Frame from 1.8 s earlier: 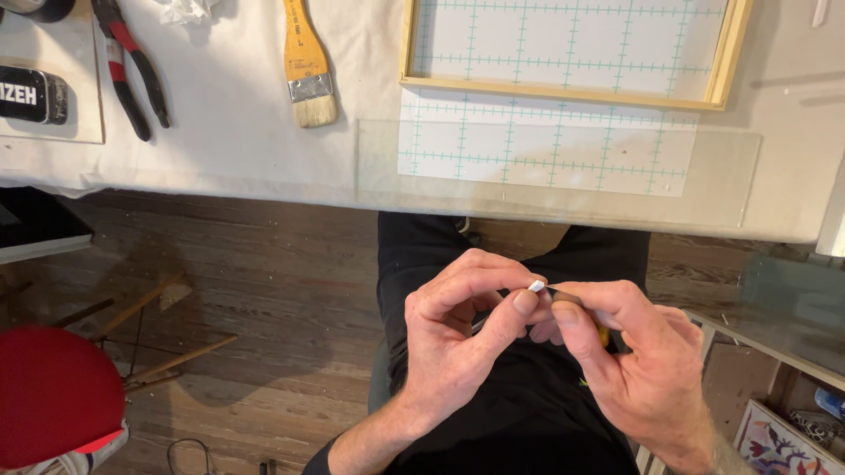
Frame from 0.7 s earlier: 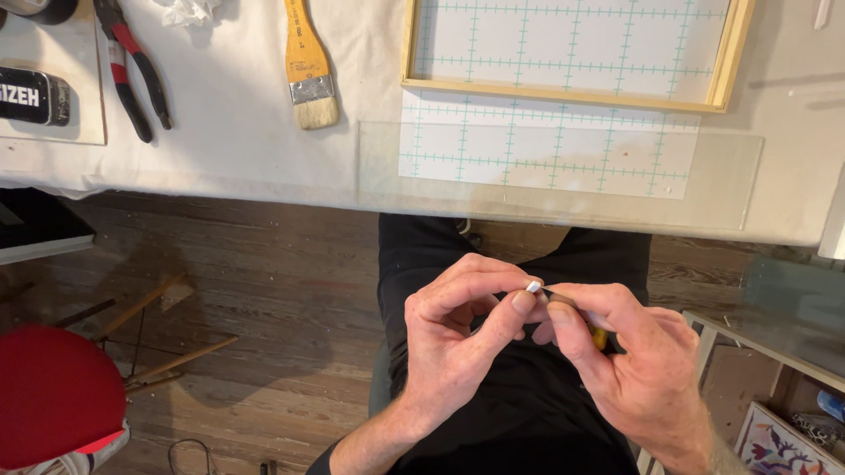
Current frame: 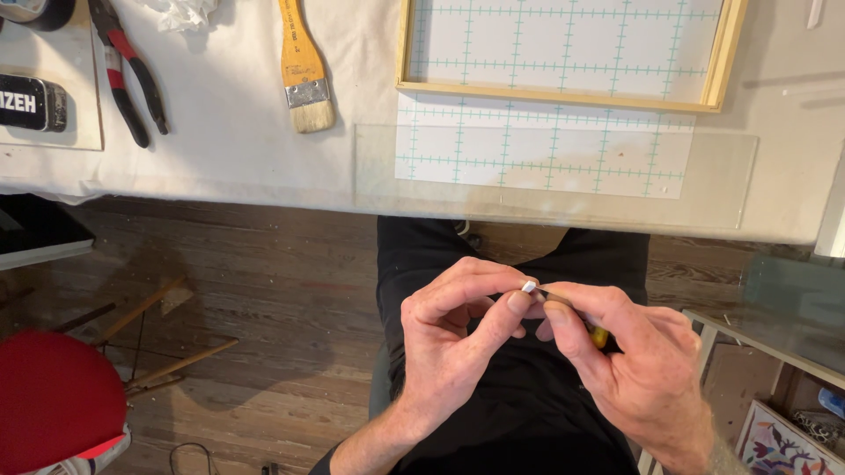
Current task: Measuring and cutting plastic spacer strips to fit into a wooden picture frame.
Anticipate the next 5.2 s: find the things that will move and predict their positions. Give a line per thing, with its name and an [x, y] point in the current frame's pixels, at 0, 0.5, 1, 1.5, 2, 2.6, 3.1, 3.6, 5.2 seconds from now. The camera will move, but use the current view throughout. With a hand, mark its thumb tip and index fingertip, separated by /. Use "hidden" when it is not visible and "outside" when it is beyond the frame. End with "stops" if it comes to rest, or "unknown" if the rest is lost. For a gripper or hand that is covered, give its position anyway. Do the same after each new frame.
thin white plastic spacer strip: [527, 288] [525, 285] [524, 282] [524, 284] [526, 284] [526, 288] [495, 339] [494, 341] [339, 318]
yellow and black utility knife: [599, 338] [599, 340] [599, 337] [598, 335] [598, 334] [602, 335] [605, 330] [613, 354] [480, 361]
left hand: [521, 298]/[528, 282] [519, 295]/[528, 280] [519, 291]/[529, 278] [520, 294]/[529, 279] [520, 294]/[529, 279] [522, 299]/[532, 285] [538, 313]/[545, 294] [540, 320]/[554, 299] [397, 362]/[379, 352]
right hand: [548, 308]/[549, 287] [550, 306]/[552, 279] [558, 312]/[557, 279] [547, 305]/[545, 282] [547, 307]/[545, 280] [558, 296]/[556, 276] [551, 293]/[553, 276] [559, 319]/[561, 296] [430, 343]/[433, 331]

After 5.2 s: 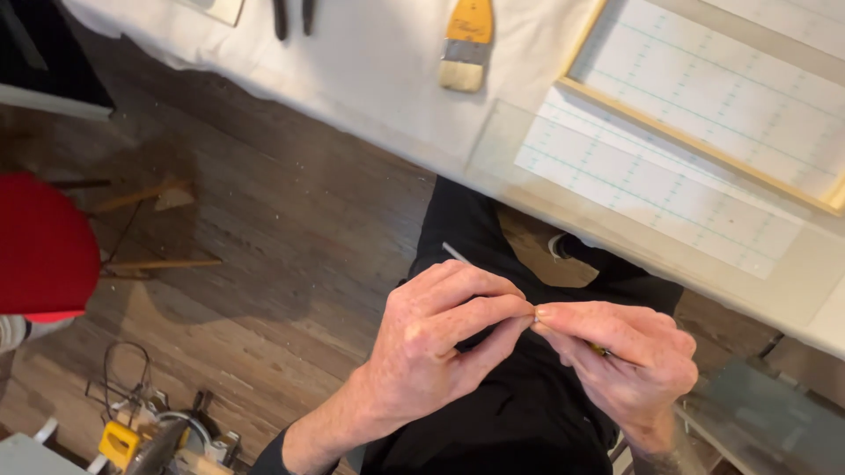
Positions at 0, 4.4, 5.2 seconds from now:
thin white plastic spacer strip: [465, 261] [576, 312] [591, 311]
yellow and black utility knife: [598, 350] [731, 357] [600, 426]
left hand: [526, 322]/[521, 306] [447, 221]/[457, 215] [620, 321]/[630, 307]
right hand: [539, 317]/[556, 305] [662, 340]/[652, 332] [626, 387]/[606, 374]

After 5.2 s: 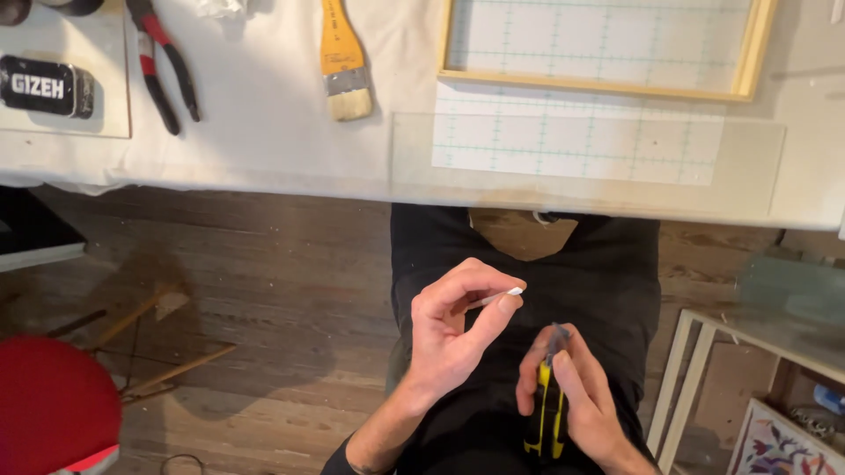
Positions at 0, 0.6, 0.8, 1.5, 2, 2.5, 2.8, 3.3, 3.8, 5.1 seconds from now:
thin white plastic spacer strip: [486, 301] [556, 328] [558, 339] [529, 270] [525, 266] [516, 256] [496, 260] [476, 270] [499, 261] [590, 171]
yellow and black utility knife: [549, 393] [612, 345] [587, 351] [595, 371] [594, 369] [594, 338] [597, 333] [605, 334] [676, 321] [727, 259]
left hand: [512, 301]/[514, 287] [558, 331]/[558, 321] [565, 338]/[563, 327] [574, 355]/[575, 340] [572, 352]/[573, 338] [568, 328]/[570, 315] [569, 319]/[573, 305] [584, 319]/[590, 310] [621, 293]/[635, 275] [674, 206]/[710, 182]
right hand: [560, 351]/[544, 344] [576, 335]/[596, 314] [573, 348]/[607, 334] [579, 354]/[612, 336] [578, 358]/[609, 337] [580, 334]/[612, 318] [584, 327]/[613, 308] [594, 329]/[622, 310] [619, 306]/[641, 298] [698, 261]/[737, 223]

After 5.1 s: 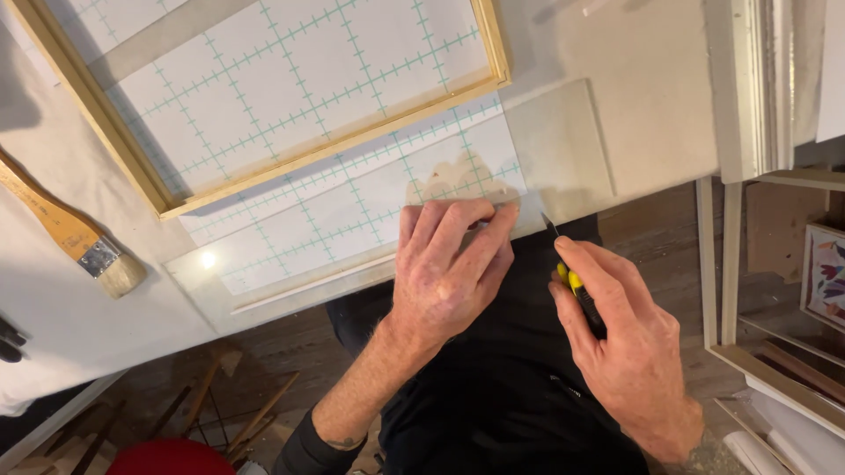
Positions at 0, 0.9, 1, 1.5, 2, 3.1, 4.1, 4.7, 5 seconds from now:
thin white plastic spacer strip: [370, 265] [375, 258] [376, 258] [379, 259] [384, 261] [380, 264] [379, 265] [385, 269] [386, 272]
yellow and black utility knife: [576, 285] [551, 280] [545, 278] [545, 281] [543, 275] [563, 275] [563, 278] [576, 276] [572, 279]
left hand: [499, 236]/[511, 208] [501, 244]/[509, 214] [503, 244]/[510, 213] [506, 249]/[514, 214] [503, 246]/[517, 217] [507, 255]/[518, 219] [507, 255]/[517, 221] [506, 262]/[520, 226] [507, 256]/[519, 230]
right hand: [552, 289]/[566, 240] [538, 281]/[540, 235] [536, 280]/[537, 235] [534, 278]/[532, 231] [535, 283]/[534, 237] [538, 293]/[537, 243] [543, 300]/[537, 245] [546, 298]/[543, 241] [547, 303]/[539, 247]

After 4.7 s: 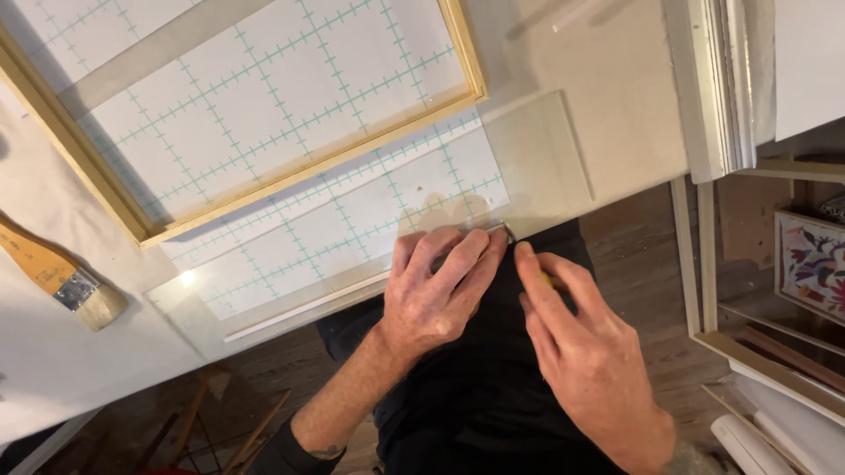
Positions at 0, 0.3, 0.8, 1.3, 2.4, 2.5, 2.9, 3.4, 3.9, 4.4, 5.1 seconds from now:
thin white plastic spacer strip: [366, 285] [367, 288] [349, 292] [292, 374] outside outside outside outside outside outside outside
yellow and black utility knife: [553, 282] [549, 285] [547, 241] [538, 259] [300, 472] outside [325, 452] [325, 467] outside outside outside
left hand: [486, 271]/[497, 236] [486, 265]/[496, 239] [464, 255]/[468, 232] [413, 325]/[402, 326] outside outside outside outside outside outside outside
right hand: [526, 305]/[520, 249] [527, 310]/[516, 256] [512, 230]/[529, 198] [495, 252]/[523, 223] outside outside [294, 471]/[291, 454] outside/[278, 460] outside outside outside

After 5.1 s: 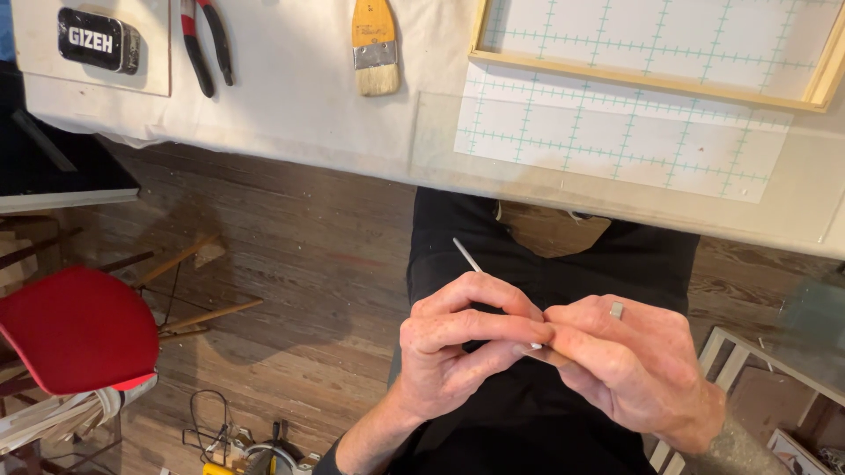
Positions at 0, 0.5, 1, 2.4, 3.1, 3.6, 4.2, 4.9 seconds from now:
thin white plastic spacer strip: [475, 268] [477, 264] [467, 265] [478, 262] [445, 273] [480, 258] [490, 264] [450, 274]
yellow and black utility knife: [552, 356] [555, 362] [561, 346] [569, 350] [563, 357] [569, 374] [577, 362] [567, 353]
left hand: [535, 347]/[540, 327] [540, 356]/[541, 331] [541, 339]/[542, 322] [547, 345]/[549, 328] [545, 351]/[550, 327] [556, 366]/[560, 343] [557, 357]/[560, 337] [549, 348]/[551, 325]
right hand: [537, 350]/[558, 326] [538, 357]/[566, 326] [544, 341]/[564, 320] [545, 344]/[572, 323] [552, 353]/[576, 324] [557, 370]/[581, 337] [558, 362]/[586, 337] [558, 352]/[579, 323]

